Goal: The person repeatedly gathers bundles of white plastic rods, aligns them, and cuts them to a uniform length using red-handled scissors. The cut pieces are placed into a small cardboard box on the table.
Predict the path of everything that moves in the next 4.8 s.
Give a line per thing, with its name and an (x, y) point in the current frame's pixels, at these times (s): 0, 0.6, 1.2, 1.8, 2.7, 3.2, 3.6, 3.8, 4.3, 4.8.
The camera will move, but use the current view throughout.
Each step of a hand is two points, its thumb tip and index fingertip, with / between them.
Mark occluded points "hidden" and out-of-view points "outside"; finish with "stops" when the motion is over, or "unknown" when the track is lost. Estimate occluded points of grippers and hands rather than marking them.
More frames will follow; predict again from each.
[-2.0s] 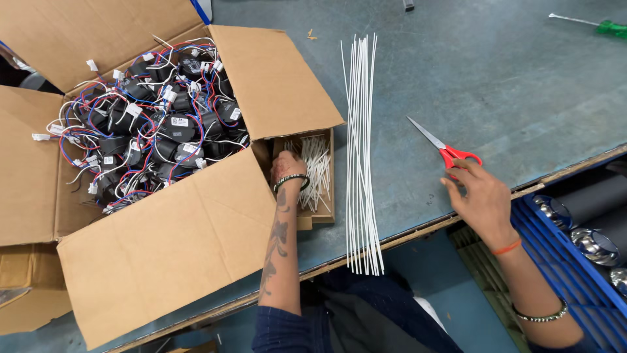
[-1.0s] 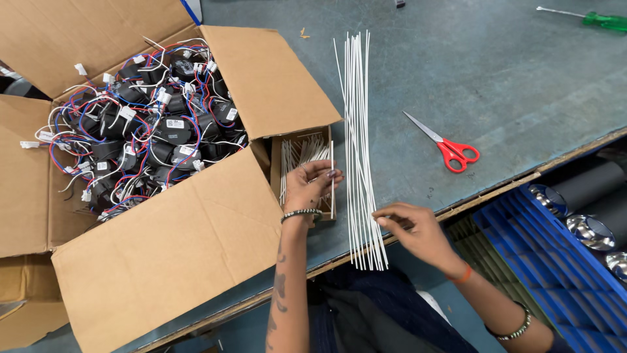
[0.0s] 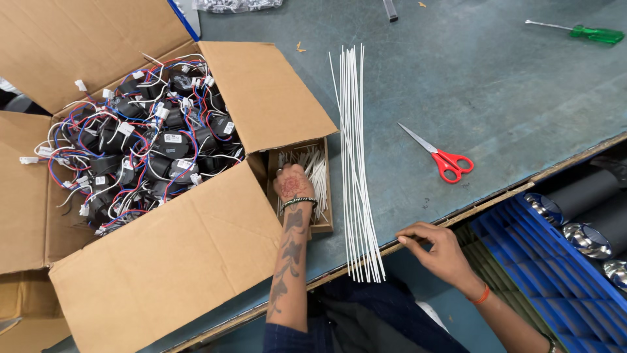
bundle of long white rods: (354, 165) (354, 165) (354, 165) (372, 150) hidden hidden (349, 171) (349, 175) (352, 187) (350, 188)
short white rod: hidden (308, 153) (360, 188) (406, 220) hidden hidden hidden hidden hidden hidden
left hand: (300, 174)/(301, 176) (305, 164)/(303, 162) (391, 220)/(382, 212) (352, 236)/(347, 219) (393, 229)/(391, 219) (381, 242)/(385, 235) (370, 263)/(382, 261) (377, 253)/(387, 248) stops
right hand: (402, 239)/(399, 236) (402, 236)/(400, 232) (398, 237)/(393, 242) (405, 257)/(394, 257) unknown

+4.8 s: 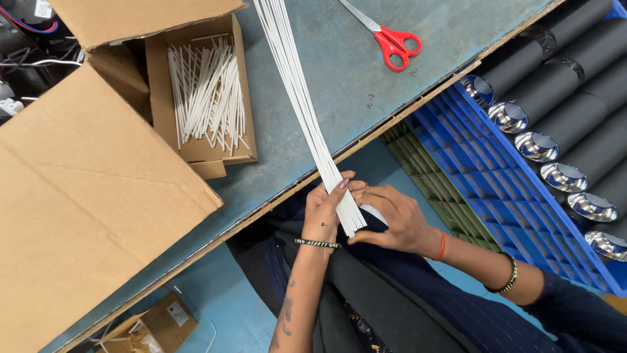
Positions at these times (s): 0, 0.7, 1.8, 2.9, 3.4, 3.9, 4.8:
red-handled scissors: (380, 31) (380, 31) (380, 31) (380, 31) (380, 31) (380, 31) (401, 39)
bundle of long white rods: (303, 103) (301, 101) (300, 110) (294, 118) (294, 122) (292, 124) (294, 89)
left hand: (344, 180)/(352, 175) (344, 185)/(350, 180) (337, 200)/(348, 197) (331, 194)/(341, 191) (329, 195)/(339, 191) (328, 198)/(338, 195) (320, 200)/(329, 197)
right hand: (351, 242)/(359, 199) (346, 243)/(354, 204) (330, 182)/(335, 196) (337, 251)/(339, 204) (332, 250)/(334, 206) (336, 257)/(334, 210) (418, 64)/(427, 57)

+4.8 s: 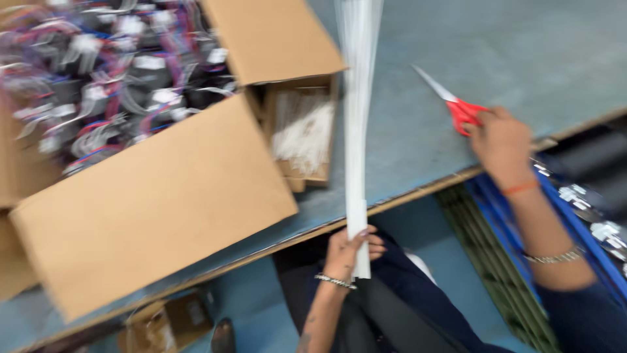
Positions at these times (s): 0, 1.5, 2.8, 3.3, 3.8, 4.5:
red-handled scissors: (455, 103) (419, 240) (374, 245) (374, 246) (378, 243) (387, 241)
bundle of long white rods: (357, 132) (345, 152) (343, 171) (341, 170) stops
left hand: (363, 230)/(372, 230) (348, 249)/(355, 250) (344, 280)/(352, 282) (342, 278)/(349, 283) stops
right hand: (469, 125)/(477, 121) (437, 270)/(428, 263) (402, 267)/(410, 252) (399, 265)/(412, 252) (402, 263)/(416, 249) (410, 257)/(428, 243)

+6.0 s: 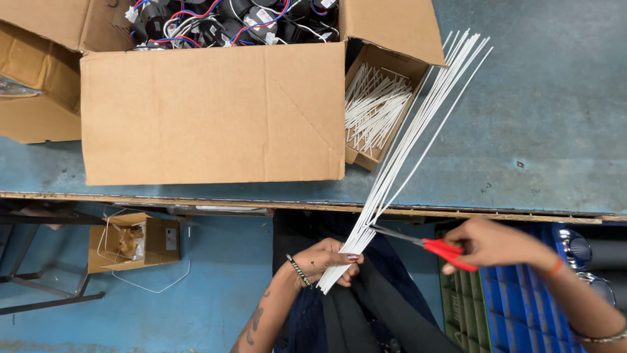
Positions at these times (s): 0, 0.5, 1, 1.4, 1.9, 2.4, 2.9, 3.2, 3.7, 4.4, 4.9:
red-handled scissors: (424, 243) (444, 256) (409, 240) (399, 240) (396, 239) (397, 240) (401, 243) (449, 238) (512, 152) (516, 145) (516, 145)
bundle of long white rods: (400, 159) (403, 155) (405, 158) (403, 160) (403, 160) (399, 159) (417, 136) stops
bunch of short white rods: hidden hidden hidden hidden hidden hidden (347, 264) (341, 262) (378, 116) (380, 104) (381, 94)
short white rod: hidden hidden hidden hidden hidden hidden hidden hidden hidden (371, 89) (415, 143)
left hand: (356, 256)/(359, 263) (360, 257)/(364, 264) (363, 260)/(368, 267) (366, 261)/(369, 269) (363, 261)/(367, 269) (361, 261)/(365, 268) (356, 264)/(360, 271) (350, 259)/(354, 267) (386, 115)/(386, 121) (372, 101)/(359, 102) (415, 154)/(424, 147)
right hand: (447, 275)/(464, 257) (484, 277)/(465, 274) (439, 264)/(437, 263) (423, 266)/(427, 262) (417, 265)/(435, 258) (419, 266)/(440, 259) (426, 268)/(430, 271) (472, 256)/(473, 253) (532, 173)/(541, 166) (498, 176)/(503, 171) (421, 210)/(410, 215)

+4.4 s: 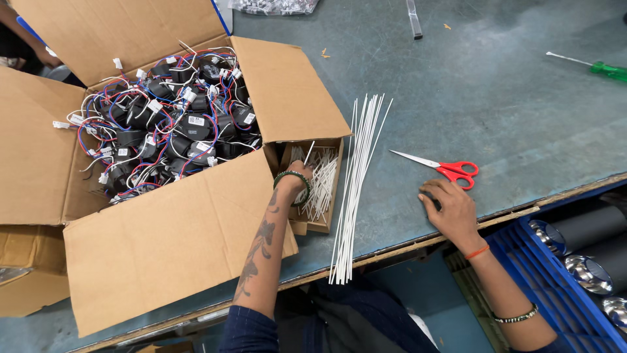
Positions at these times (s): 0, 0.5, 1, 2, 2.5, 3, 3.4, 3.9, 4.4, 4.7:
bundle of long white rods: (354, 189) (354, 189) (354, 195) (367, 194) (363, 204) (363, 207) (362, 209) (362, 201) (372, 205) (366, 201)
short white rod: (308, 157) (331, 197) (280, 280) (334, 297) (359, 279) (362, 278) (361, 279) (370, 286) (379, 284) (380, 290)
left hand: (312, 166)/(303, 170) (332, 207)/(342, 197) (305, 278)/(325, 270) (340, 288)/(355, 285) (369, 265)/(385, 266) (372, 267)/(387, 264) (372, 270)/(383, 263) (376, 281)/(375, 263) (384, 283)/(376, 258) (371, 267)/(378, 262)
right hand: (420, 195)/(422, 190) (374, 248)/(370, 254) (345, 269)/(335, 280) (367, 291)/(365, 306) (375, 310)/(377, 328) (387, 311)/(393, 278) (377, 308)/(378, 287) (360, 263)/(366, 261) (372, 259)/(376, 258) (376, 257)/(375, 259)

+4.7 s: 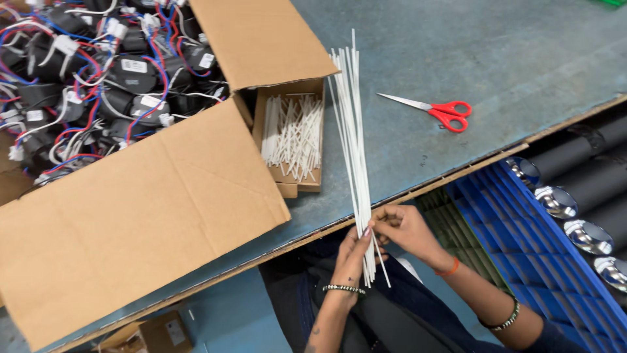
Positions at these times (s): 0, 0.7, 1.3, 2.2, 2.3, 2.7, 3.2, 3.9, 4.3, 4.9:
bundle of long white rods: (356, 162) (350, 162) (350, 166) (351, 165) (351, 167) (351, 172) (352, 173) (352, 167) (353, 162) (348, 176)
short white rod: (380, 255) (375, 235) (378, 241) (380, 249) (382, 252) (382, 259) (379, 266) hidden hidden (357, 255)
left hand: (369, 233)/(374, 226) (371, 228)/(383, 232) (381, 239)/(383, 233) (368, 236)/(379, 233) (367, 235)/(378, 234) (370, 238)/(382, 239) (369, 234)/(385, 232) (369, 233)/(383, 234) (371, 234)/(383, 236) (355, 263)/(365, 265)
right hand: (373, 222)/(371, 224) (372, 212)/(374, 213) (371, 219)/(369, 218) (372, 232)/(374, 237) (372, 237)/(374, 242) (373, 245)/(373, 248) (385, 304)/(385, 257) (381, 297)/(379, 254) (375, 285)/(378, 249) (358, 244)/(355, 248)

